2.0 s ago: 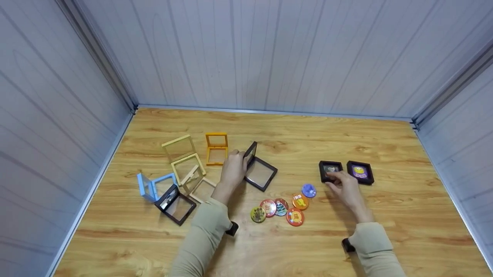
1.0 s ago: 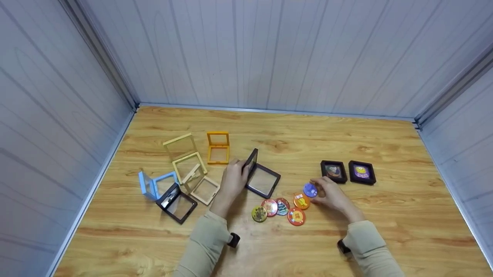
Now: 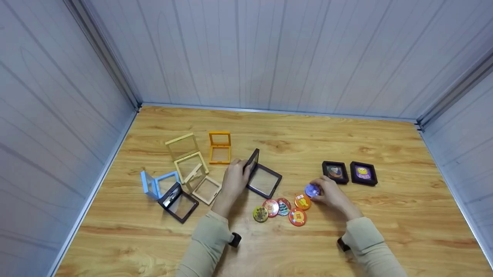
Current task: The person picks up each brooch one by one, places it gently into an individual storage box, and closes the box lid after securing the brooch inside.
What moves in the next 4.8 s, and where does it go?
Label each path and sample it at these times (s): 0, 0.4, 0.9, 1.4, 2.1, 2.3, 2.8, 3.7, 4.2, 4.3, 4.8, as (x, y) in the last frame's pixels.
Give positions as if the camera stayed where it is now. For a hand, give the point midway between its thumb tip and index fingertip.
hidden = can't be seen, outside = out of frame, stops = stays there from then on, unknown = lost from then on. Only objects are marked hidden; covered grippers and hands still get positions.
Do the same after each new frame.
round blue-purple brooch: (313, 190) (306, 187) (295, 184) (283, 180) (268, 181) (266, 180) stops
left hand: (247, 163) (247, 163) (247, 164) (247, 163) (247, 164) (247, 163) (248, 164) (249, 164) (251, 165) (252, 166) (260, 170)
right hand: (308, 190) (302, 187) (292, 183) (280, 180) (264, 180) (262, 179) (260, 178) (269, 175) (276, 176) stops

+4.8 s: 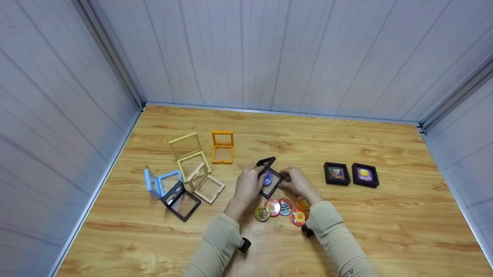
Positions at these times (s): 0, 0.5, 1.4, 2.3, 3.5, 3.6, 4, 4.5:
large black display box: (267, 178) (265, 176) (264, 177) (265, 178) (282, 174) (285, 174) (295, 172) (302, 171)
round blue-purple brooch: (267, 179) (267, 179) (267, 179) (265, 177) (283, 174) (286, 174) (296, 172) (303, 171)
left hand: (262, 170) (268, 182) (268, 190) (258, 181) (191, 170) (188, 172) (188, 176) (193, 175)
right hand: (276, 179) (276, 179) (275, 178) (272, 181) (288, 181) (291, 180) (300, 179) (305, 179)

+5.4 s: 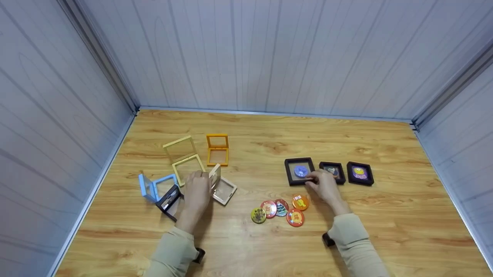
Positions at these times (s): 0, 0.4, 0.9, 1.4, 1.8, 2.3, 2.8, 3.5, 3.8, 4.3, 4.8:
beige display box: (220, 186) (227, 189) (232, 193) (233, 195) (235, 196) stops
round orange and yellow brooch: (300, 202) (300, 202) (300, 202) (300, 202) (301, 202) (301, 202) (300, 201) (282, 193) (272, 193) (258, 194) (246, 199)
left hand: (208, 176) (215, 179) (219, 182) (221, 184) (224, 186) (227, 189) stops
right hand: (303, 178) (304, 181) (303, 194) (299, 201) (297, 201) (295, 200) (295, 200) (277, 192) (267, 192) (253, 193) (241, 197)

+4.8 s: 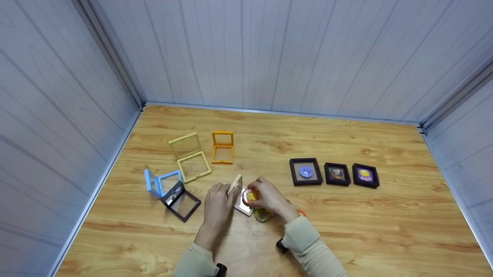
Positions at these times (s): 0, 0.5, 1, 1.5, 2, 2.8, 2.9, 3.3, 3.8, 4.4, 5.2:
beige display box: (242, 196) (242, 197) (242, 197) (242, 197) (243, 197) (247, 199) (247, 200) (248, 199) (246, 199) (246, 196) (249, 188)
round orange and yellow brooch: (250, 197) (246, 199) (246, 199) (247, 199) (247, 199) (247, 199) (247, 199) (247, 199) (247, 199) (247, 194) (250, 186)
left hand: (231, 187) (231, 187) (231, 187) (232, 187) (233, 187) (241, 192) (244, 193) (251, 202) (252, 205) (250, 204) (245, 188)
right hand: (246, 195) (242, 197) (241, 198) (250, 192) (254, 195) (254, 197) (254, 197) (256, 197) (254, 196) (257, 194) (256, 192)

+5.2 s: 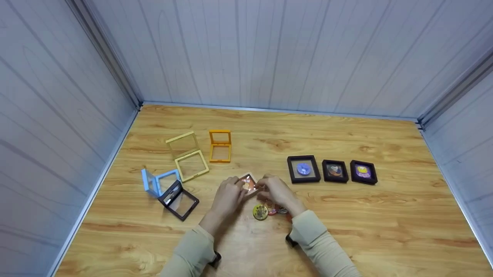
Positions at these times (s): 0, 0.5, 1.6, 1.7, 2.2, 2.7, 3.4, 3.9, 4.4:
beige display box: (246, 186) (254, 183) (272, 171) (273, 170) stops
round orange and yellow brooch: (248, 185) (255, 182) (272, 170) (274, 169) stops
small black display box: (179, 201) (179, 201) (180, 201) (181, 201) (185, 200) (200, 200) (216, 199) (223, 200) (231, 201)
left hand: (242, 186) (212, 173) (164, 195) (164, 195) (167, 194) (184, 194) (202, 194) (210, 194) (219, 194)
right hand: (254, 190) (260, 187) (276, 178) (276, 176) (277, 173) (278, 172) (265, 187) (258, 201) (255, 209)

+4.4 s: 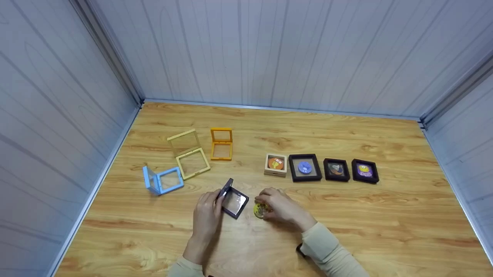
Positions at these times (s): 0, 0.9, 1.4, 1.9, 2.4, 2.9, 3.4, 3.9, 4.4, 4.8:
round yellow-green brooch: (261, 210) (259, 209) (249, 205) (241, 202) stops
left hand: (220, 192) (224, 193) (224, 193) (225, 193) (224, 193) (225, 193) (225, 193) (227, 195) (235, 201) (241, 209)
right hand: (256, 207) (254, 209) (245, 205) (235, 202) (233, 202) (234, 202) (244, 197) (246, 201) stops

